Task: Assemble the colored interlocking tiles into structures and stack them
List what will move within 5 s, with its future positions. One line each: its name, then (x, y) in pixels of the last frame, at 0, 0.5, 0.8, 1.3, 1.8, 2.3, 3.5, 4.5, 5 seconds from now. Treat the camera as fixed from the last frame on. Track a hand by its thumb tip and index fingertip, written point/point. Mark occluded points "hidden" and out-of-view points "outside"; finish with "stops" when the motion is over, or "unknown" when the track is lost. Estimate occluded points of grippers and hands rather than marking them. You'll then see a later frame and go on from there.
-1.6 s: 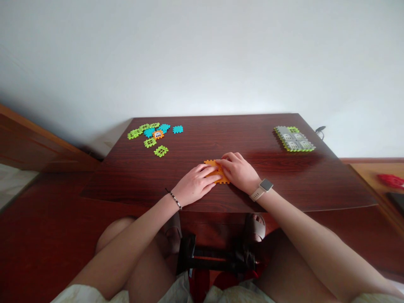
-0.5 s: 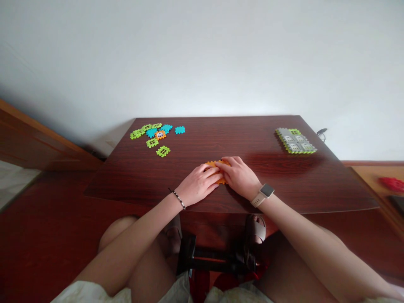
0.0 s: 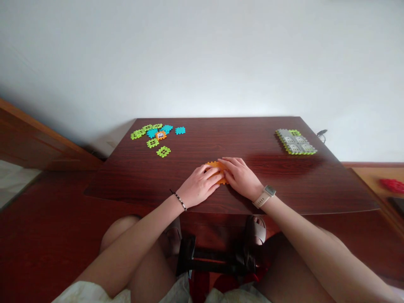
orange four-tile panel: (219, 173) (222, 174) (223, 173) (219, 163) (219, 162) (219, 163) (218, 164) stops
left hand: (219, 185)/(225, 177) (218, 186)/(219, 163) (218, 187)/(220, 161) (215, 173)/(207, 149) (211, 163)/(207, 167) (212, 164)/(208, 167) (211, 166)/(209, 164) stops
right hand: (226, 171)/(217, 161) (230, 168)/(226, 154) (232, 163)/(231, 152) (225, 166)/(222, 160) (226, 162)/(221, 160) (227, 162)/(224, 161) (225, 165)/(225, 164) (224, 167)/(226, 168) (224, 167)/(225, 162)

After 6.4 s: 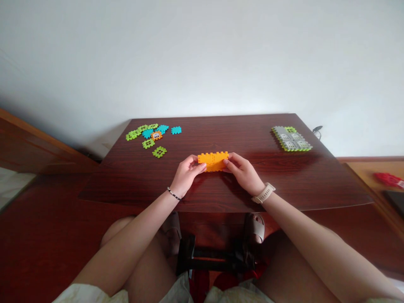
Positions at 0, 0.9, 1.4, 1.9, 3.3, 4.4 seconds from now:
left hand: (207, 165)/(203, 163) (209, 166)/(207, 161) (209, 165)/(207, 162) (210, 166)/(207, 162) (213, 169)/(210, 168) (211, 167)/(208, 167)
right hand: (223, 161)/(221, 162) (220, 164)/(221, 163) stops

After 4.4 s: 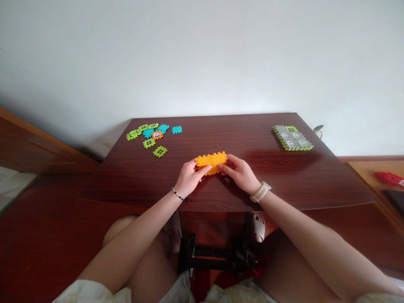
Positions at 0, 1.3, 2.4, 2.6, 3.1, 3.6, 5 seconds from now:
right hand: (218, 166)/(219, 166) (225, 157)/(226, 159) (223, 159)/(224, 159) (223, 159)/(223, 159) (223, 159)/(223, 160) (224, 158)/(224, 158) (219, 165)/(218, 163)

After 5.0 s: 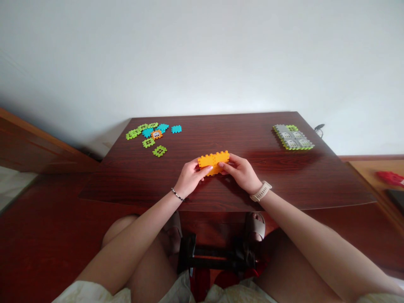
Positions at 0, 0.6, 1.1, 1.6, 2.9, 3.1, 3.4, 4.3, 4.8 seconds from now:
left hand: (213, 167)/(211, 165) (213, 168)/(212, 169) (212, 168)/(211, 165) (213, 169)/(212, 165) (212, 167)/(210, 163) (211, 165)/(209, 164) (210, 164)/(208, 162) (205, 160)/(201, 163) (206, 161)/(201, 165)
right hand: (219, 164)/(217, 163) (217, 166)/(217, 165) (216, 167)/(215, 166) (215, 169)/(216, 169) (215, 166)/(216, 166) (216, 165)/(217, 165) (218, 164)/(219, 164) (224, 157)/(224, 160) (222, 159)/(223, 160)

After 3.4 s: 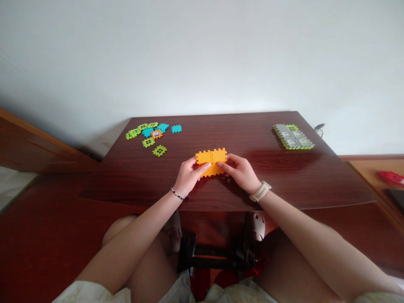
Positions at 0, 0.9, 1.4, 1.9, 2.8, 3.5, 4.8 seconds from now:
left hand: (210, 164)/(208, 162) (205, 159)/(201, 163) (206, 160)/(201, 165) (207, 161)/(202, 166) (207, 161)/(202, 165) (206, 161)/(201, 165) (209, 172)/(202, 154)
right hand: (218, 163)/(219, 164) (224, 157)/(224, 159) (222, 158)/(223, 160) (223, 159)/(225, 161) (223, 158)/(225, 161) (222, 160)/(225, 160) (219, 174)/(222, 150)

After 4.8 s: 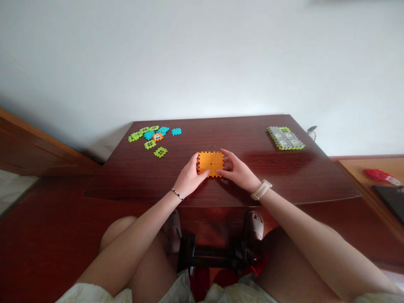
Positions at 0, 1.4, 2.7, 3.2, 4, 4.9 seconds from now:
orange four-tile panel: (211, 164) (216, 171) (214, 172) (214, 172) (214, 172) (213, 175)
orange tile with white window: (158, 137) (158, 137) (158, 137) (162, 138) (182, 159) (203, 158)
left hand: (208, 171)/(201, 154) (211, 179)/(217, 173) (167, 144)/(163, 137) (172, 146)/(168, 141) (183, 162)/(184, 148) (202, 164)/(207, 149)
right hand: (217, 172)/(219, 150) (220, 178)/(218, 170) (221, 176)/(220, 156) (220, 176)/(220, 157) (220, 176)/(218, 157) (219, 171)/(213, 156)

